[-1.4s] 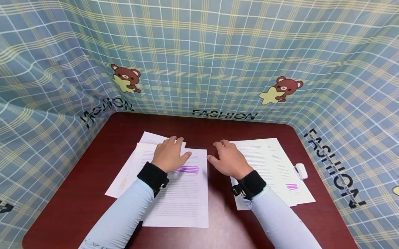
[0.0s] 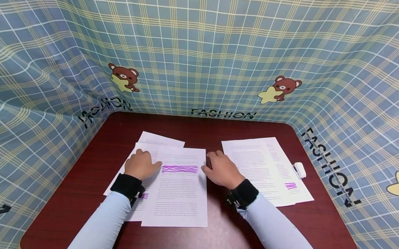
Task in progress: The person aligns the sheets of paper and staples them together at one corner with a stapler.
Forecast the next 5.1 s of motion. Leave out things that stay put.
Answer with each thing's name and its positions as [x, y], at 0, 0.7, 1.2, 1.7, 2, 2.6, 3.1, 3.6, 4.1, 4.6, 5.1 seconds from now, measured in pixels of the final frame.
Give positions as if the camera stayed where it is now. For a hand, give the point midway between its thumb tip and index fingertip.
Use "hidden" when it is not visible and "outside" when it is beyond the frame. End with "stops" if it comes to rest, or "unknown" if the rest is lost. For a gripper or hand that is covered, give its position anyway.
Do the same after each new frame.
printed sheet with purple scribble near top: [178, 185] [178, 185] [178, 185] [178, 184] [178, 184] [177, 184] [178, 183] [177, 183] [176, 182] [174, 183] [174, 177]
left hand: [154, 164] [156, 171] [158, 174] [159, 174] [159, 174] [160, 175] [161, 174] [159, 174] [160, 172] [160, 165] [155, 160]
right hand: [206, 162] [206, 171] [205, 175] [203, 175] [201, 176] [200, 177] [200, 177] [200, 176] [198, 177] [198, 176] [200, 172]

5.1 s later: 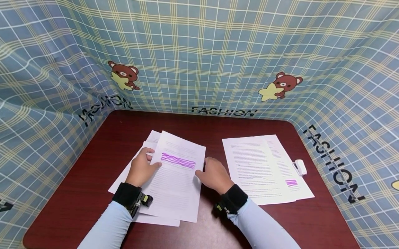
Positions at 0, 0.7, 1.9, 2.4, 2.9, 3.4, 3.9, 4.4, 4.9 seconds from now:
printed sheet with purple scribble near top: [175, 175] [177, 170] [192, 173] [200, 179] [205, 185] [208, 188] stops
left hand: [156, 158] [157, 155] [168, 164] [175, 171] [180, 178] stops
right hand: [201, 170] [203, 165] [221, 165] [230, 170] [234, 175] [235, 178] stops

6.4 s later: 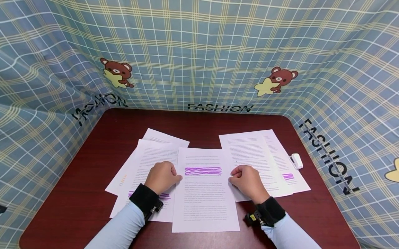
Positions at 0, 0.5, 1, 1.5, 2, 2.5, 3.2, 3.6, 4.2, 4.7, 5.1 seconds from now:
printed sheet with purple scribble near top: [204, 187] [213, 192] stops
printed sheet without purple scribble: [252, 164] [252, 164] [252, 164] [252, 164] [252, 164] [252, 164] [252, 164] [253, 164] [256, 162] [258, 158] [259, 157]
left hand: [178, 178] [189, 174] [204, 166] [217, 159] [224, 157] [230, 159] [231, 159] [231, 159] [234, 153] [237, 145] [237, 137]
right hand: [231, 178] [238, 176] [248, 171] [261, 168] [274, 168] [279, 169] [278, 172] [279, 170] [282, 168] [285, 164] [287, 162]

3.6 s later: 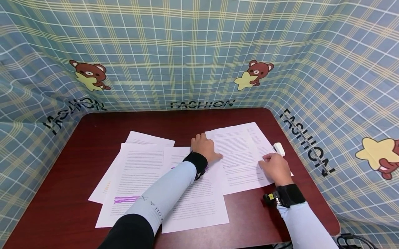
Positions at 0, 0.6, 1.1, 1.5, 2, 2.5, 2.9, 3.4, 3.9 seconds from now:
printed sheet without purple scribble: [238, 157] [240, 155] [241, 151] [242, 150] [233, 146] [215, 149] [207, 153] [200, 161] [195, 171]
left hand: [217, 154] [218, 149] [221, 140] [220, 133] [206, 132] [189, 138] [180, 141] [172, 149] [168, 158]
right hand: [263, 161] [265, 159] [268, 155] [269, 152] [261, 152] [246, 156] [239, 160] [232, 167] [227, 176]

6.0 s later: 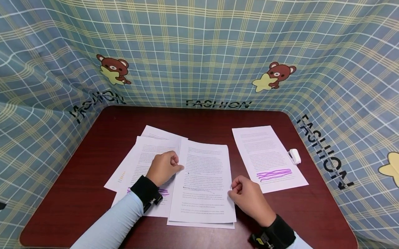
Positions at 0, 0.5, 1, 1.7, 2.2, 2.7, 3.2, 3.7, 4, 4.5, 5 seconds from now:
left hand: [180, 166] [179, 167] [179, 168] [178, 170] [186, 165] [203, 158] [214, 152] [227, 147] [232, 144] [238, 142] [241, 141]
right hand: [233, 191] [233, 191] [232, 193] [231, 194] [237, 189] [248, 183] [263, 177] [282, 175] [289, 176] [298, 177] [296, 179]

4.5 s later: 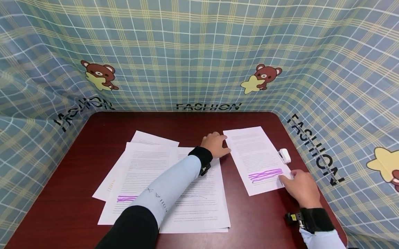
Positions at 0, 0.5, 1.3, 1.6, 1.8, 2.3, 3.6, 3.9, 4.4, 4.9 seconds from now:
printed sheet with purple scribble near bottom: [257, 158] [257, 157] [257, 157] [257, 157] [255, 157] [245, 156] [247, 158] [241, 155] [222, 158] [201, 172]
left hand: [229, 143] [232, 143] [232, 145] [233, 145] [234, 144] [226, 145] [221, 131] [215, 129] [197, 128] [178, 140]
right hand: [288, 176] [286, 177] [287, 178] [287, 177] [286, 177] [278, 177] [279, 172] [276, 173] [256, 182] [237, 200]

